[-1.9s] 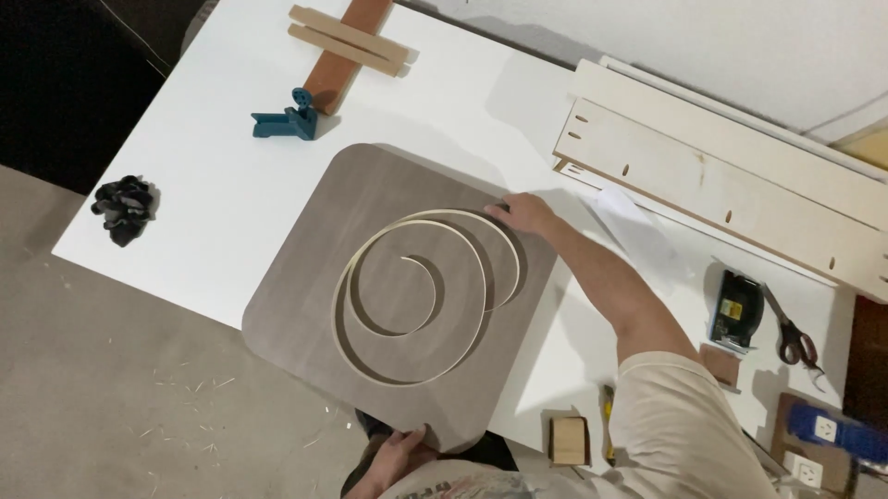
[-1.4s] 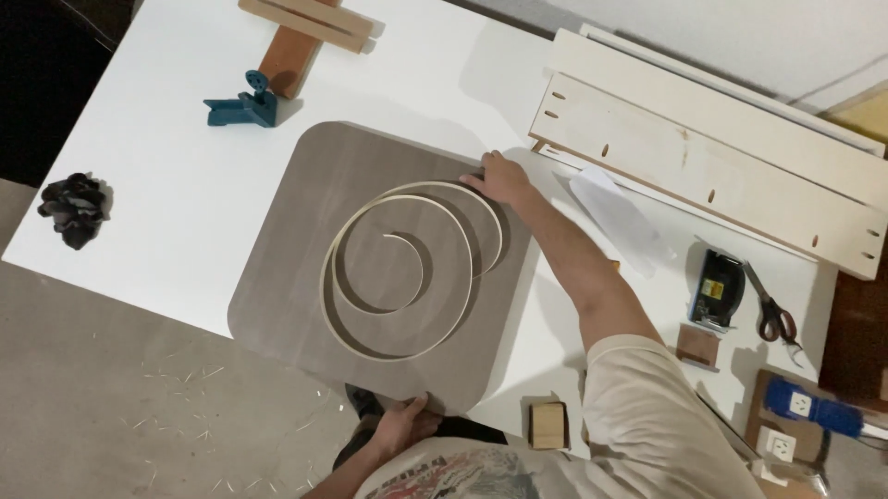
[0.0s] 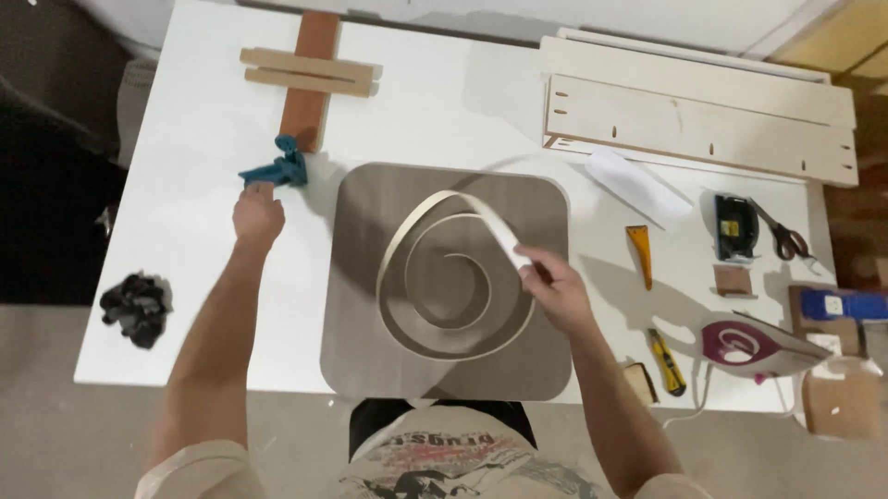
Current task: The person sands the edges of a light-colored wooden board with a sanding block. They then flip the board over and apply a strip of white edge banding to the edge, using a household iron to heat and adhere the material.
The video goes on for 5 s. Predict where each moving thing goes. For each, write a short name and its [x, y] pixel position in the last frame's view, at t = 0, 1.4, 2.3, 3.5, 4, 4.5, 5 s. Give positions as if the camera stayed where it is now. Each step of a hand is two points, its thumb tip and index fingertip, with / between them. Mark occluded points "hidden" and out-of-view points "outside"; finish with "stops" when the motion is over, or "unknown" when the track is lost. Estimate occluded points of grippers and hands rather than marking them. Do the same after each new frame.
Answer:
white edge banding strip: [451, 270] [455, 301] [458, 292] [420, 326] [364, 366] stops
teal edge banding cutter: [277, 168] [370, 252] [395, 252] [398, 303] [374, 352] [387, 350] [383, 347]
left hand: [278, 201]/[272, 188] [427, 297]/[406, 269] [407, 270]/[416, 258] [415, 289]/[369, 316] [390, 348]/[325, 364] [399, 348]/[343, 364] [401, 347]/[341, 360]
right hand: [523, 272]/[518, 253] [452, 299]/[477, 260] [440, 332]/[440, 325] [424, 334]/[437, 305] [400, 390]/[425, 274] [411, 391]/[439, 274] [411, 393]/[436, 278]

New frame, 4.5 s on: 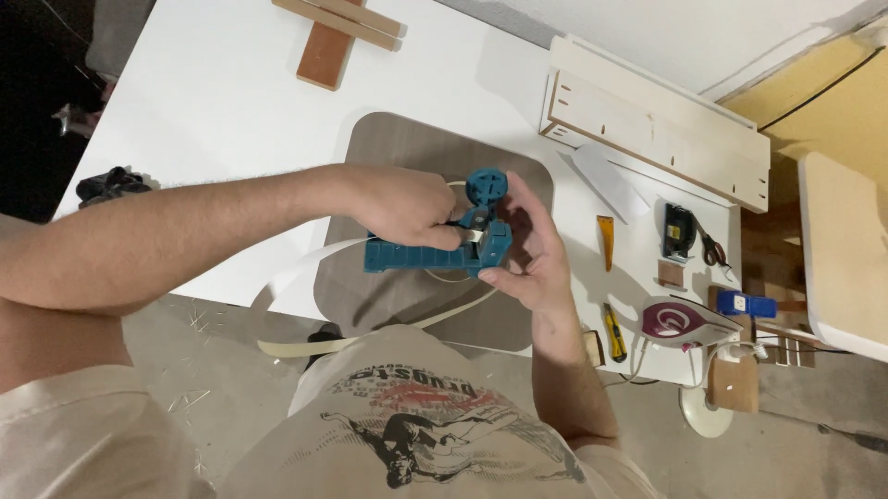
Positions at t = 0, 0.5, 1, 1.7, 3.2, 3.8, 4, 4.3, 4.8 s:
white edge banding strip: [368, 294] [367, 296] [365, 295] [456, 240] [440, 262] [470, 263] [470, 263] [470, 263] [440, 269]
teal edge banding cutter: [452, 238] [448, 237] [451, 246] [473, 297] [467, 223] [388, 170] [418, 175] [455, 184] [421, 182]
left hand: [465, 236]/[413, 244] [466, 237]/[410, 242] [460, 253]/[408, 253] [445, 296]/[418, 286] [454, 216]/[472, 177] [392, 181]/[376, 196] [426, 182]/[407, 197] [466, 188]/[448, 181] [457, 187]/[409, 172]
right hand: [470, 274]/[510, 177] [471, 275]/[504, 182] [462, 297]/[509, 184] [433, 339]/[487, 265] [482, 225]/[457, 224] [499, 421]/[505, 416] [488, 364]/[490, 363] [401, 301]/[392, 267] [357, 273]/[353, 269]

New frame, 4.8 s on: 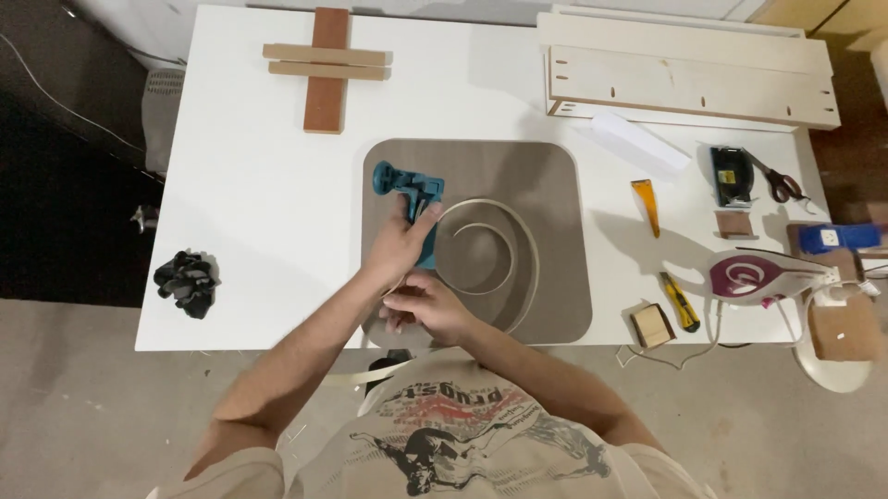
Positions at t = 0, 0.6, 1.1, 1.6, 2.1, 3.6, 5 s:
white edge banding strip: [465, 277] [436, 276] [471, 285] [491, 275] [500, 258] [390, 192] [302, 232]
teal edge banding cutter: [415, 202] [317, 175] [261, 161] stops
left hand: [448, 199]/[408, 193] [335, 187]/[317, 183] [283, 164]/[256, 167] [431, 236]/[415, 221] [268, 233]/[265, 229] [475, 229]/[476, 194] [365, 282]/[349, 278]
right hand: [383, 299]/[380, 296] [413, 287]/[415, 273] [532, 324]/[538, 322] [559, 290]/[566, 281] [753, 269]/[763, 257] [635, 227]/[630, 222] [564, 254]/[578, 241]

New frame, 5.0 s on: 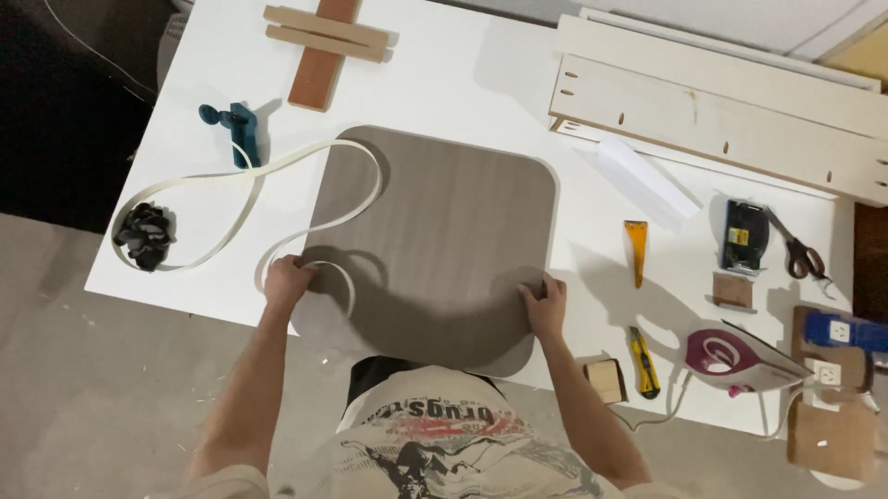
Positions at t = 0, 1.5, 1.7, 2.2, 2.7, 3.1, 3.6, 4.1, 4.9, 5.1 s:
grey-brown board with rounded corners: [426, 247] [369, 247] [360, 255] [351, 231] [353, 232] [364, 233] [361, 243] [360, 240] [351, 241] [345, 240]
white edge banding strip: [257, 208] [236, 209] [239, 212] [240, 203] [232, 207] [237, 205] [224, 202] [229, 135] [186, 186] [186, 186]
cross-shaped wooden slotted stand: [326, 39] [329, 26] [353, 46] [535, 245] [550, 267] [541, 278] stops
left hand: [312, 270]/[300, 263] [245, 267]/[233, 257] [243, 270]/[230, 258] [234, 253]/[225, 252] [230, 264]/[224, 260] [234, 256]/[226, 246] [265, 200]/[267, 193] [255, 109]/[244, 102] [230, 259]/[227, 269] [216, 261]/[218, 271]
right hand: [521, 285]/[543, 273] [308, 77]/[346, 72] [345, 120]/[379, 105] [503, 314]/[550, 298] [518, 329]/[562, 318] [445, 315]/[477, 307] [437, 313]/[467, 307] [437, 311]/[468, 306] [434, 302]/[457, 310] [438, 296]/[454, 308]

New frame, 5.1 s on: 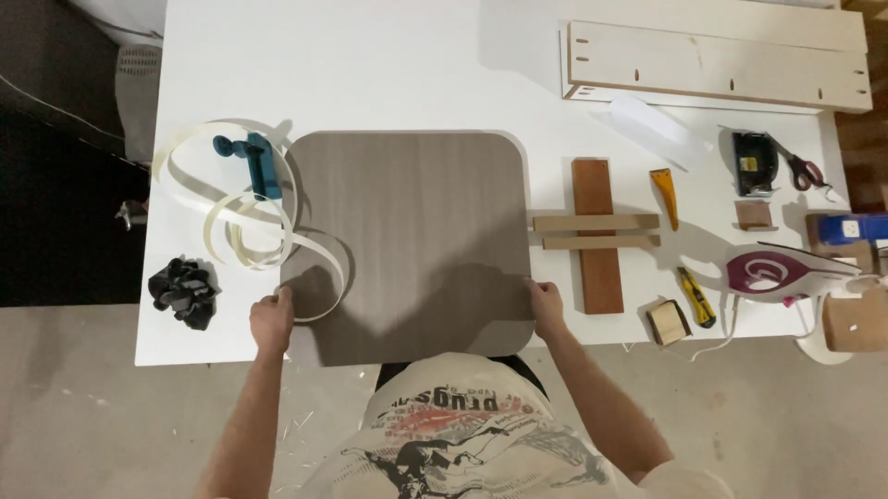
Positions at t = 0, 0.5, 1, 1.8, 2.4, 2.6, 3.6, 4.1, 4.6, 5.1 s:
grey-brown board with rounded corners: [407, 244] [428, 241] [460, 245] [534, 103] [522, 157] [520, 162] [512, 172] [510, 179] [520, 183] [560, 179]
left hand: [287, 293]/[285, 303] [382, 273]/[377, 252] [361, 237]/[334, 248] [341, 129]/[327, 101] [415, 191]/[399, 169] [428, 190]/[408, 164] [416, 191]/[394, 162] [418, 196]/[398, 168] [419, 203]/[400, 168] [384, 200]/[384, 190]
right hand: [524, 277]/[534, 286] [541, 263]/[547, 277] [574, 263]/[583, 274] [713, 198]/[748, 163] [685, 213]/[699, 196] [676, 215]/[692, 197] [663, 219]/[680, 191] [663, 221]/[676, 196] [682, 216]/[701, 188] [853, 207]/outside

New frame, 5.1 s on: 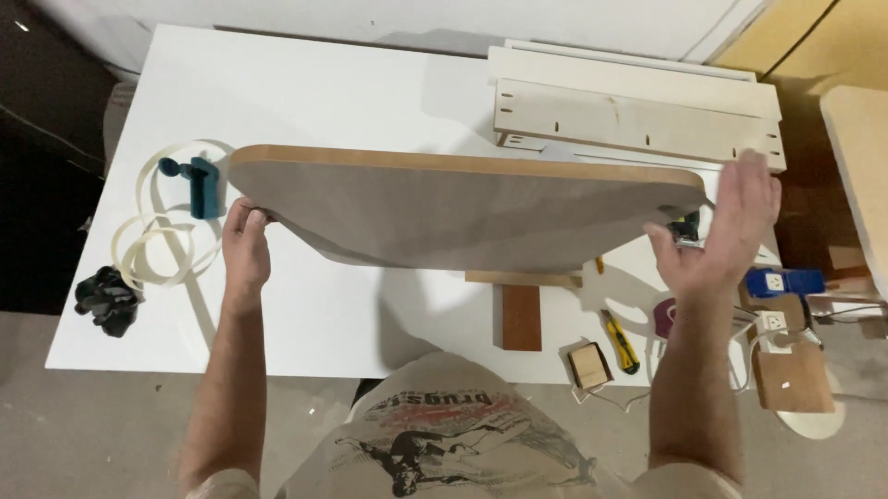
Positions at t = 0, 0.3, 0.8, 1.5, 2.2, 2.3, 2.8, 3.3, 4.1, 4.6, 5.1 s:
grey-brown board with rounded corners: [465, 211] [461, 209] [433, 216] stops
white edge banding strip: [166, 229] [166, 229] [166, 229] [190, 229] [189, 226] [189, 225] [158, 232] [189, 220] [269, 151] [268, 153] [277, 152]
left hand: [259, 212]/[265, 204] [193, 263]/[214, 267] [203, 325]/[190, 333] [218, 251]/[209, 269] [192, 226]/[189, 242] [192, 229]/[194, 245] [228, 287]/[231, 273] [243, 229]/[245, 205] [242, 162]/[242, 148] [252, 163]/[250, 150] [263, 169]/[255, 148]
right hand: [648, 229]/[714, 164] [502, 223]/[557, 151] [200, 248]/[175, 189] [263, 324]/[264, 301] [275, 297]/[272, 268] [276, 293]/[274, 266] [284, 287]/[278, 265] [323, 221]/[313, 218] [479, 177]/[469, 167] stops

